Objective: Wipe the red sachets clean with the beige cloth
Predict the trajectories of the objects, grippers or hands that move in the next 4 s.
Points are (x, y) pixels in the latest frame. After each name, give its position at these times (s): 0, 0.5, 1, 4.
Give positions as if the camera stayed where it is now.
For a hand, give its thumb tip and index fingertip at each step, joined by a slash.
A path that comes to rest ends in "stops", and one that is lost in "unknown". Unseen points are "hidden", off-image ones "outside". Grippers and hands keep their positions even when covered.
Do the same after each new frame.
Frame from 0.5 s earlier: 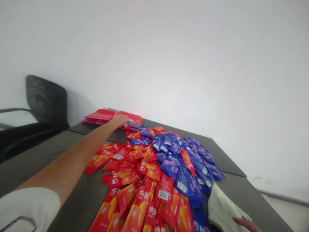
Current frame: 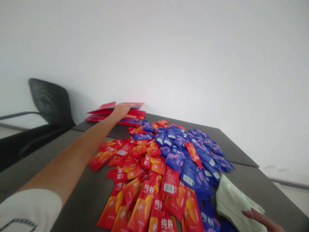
red cardboard box: (122, 109) (140, 99) (153, 165) (14, 168)

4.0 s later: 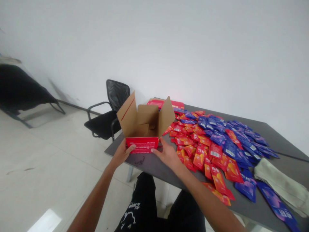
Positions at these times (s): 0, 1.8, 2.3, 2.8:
left hand: (134, 143)/(134, 140) (132, 142)/(126, 135) unknown
right hand: (153, 147)/(157, 135) (169, 111)/(171, 109) (168, 108)/(168, 107) (170, 106)/(171, 104)

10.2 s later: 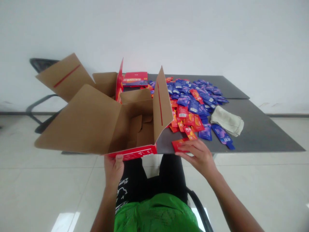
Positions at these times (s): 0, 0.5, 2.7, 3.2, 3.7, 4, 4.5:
red cardboard box: (133, 128) (132, 126) (138, 124) (123, 126) (133, 129) (139, 129) (140, 131)
left hand: (121, 152)/(118, 153) (127, 153)/(113, 152) (132, 158)/(137, 148) (130, 153)/(132, 138) (107, 156)/(90, 152) (124, 152)/(120, 150) (133, 156)/(132, 159)
right hand: (178, 152)/(178, 147) (184, 153)/(182, 146) (137, 115)/(139, 108) unknown

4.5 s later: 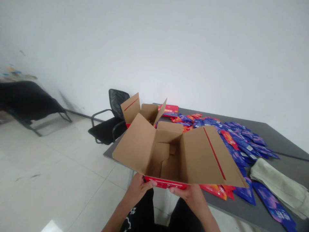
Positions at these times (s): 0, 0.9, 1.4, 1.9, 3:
red cardboard box: (167, 158) (147, 164) (135, 151) (129, 149) (142, 144)
left hand: (157, 180)/(154, 185) (132, 185)/(127, 189) (122, 168)/(117, 175) (116, 165)/(110, 171) (140, 169)/(132, 162)

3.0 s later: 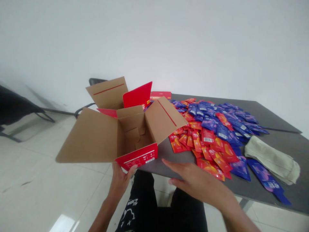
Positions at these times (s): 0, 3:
red cardboard box: (134, 137) (147, 137)
red cardboard box: (160, 95) (308, 118)
left hand: (134, 164)/(125, 158) (197, 168)/(189, 163)
right hand: (171, 181)/(161, 159) outside

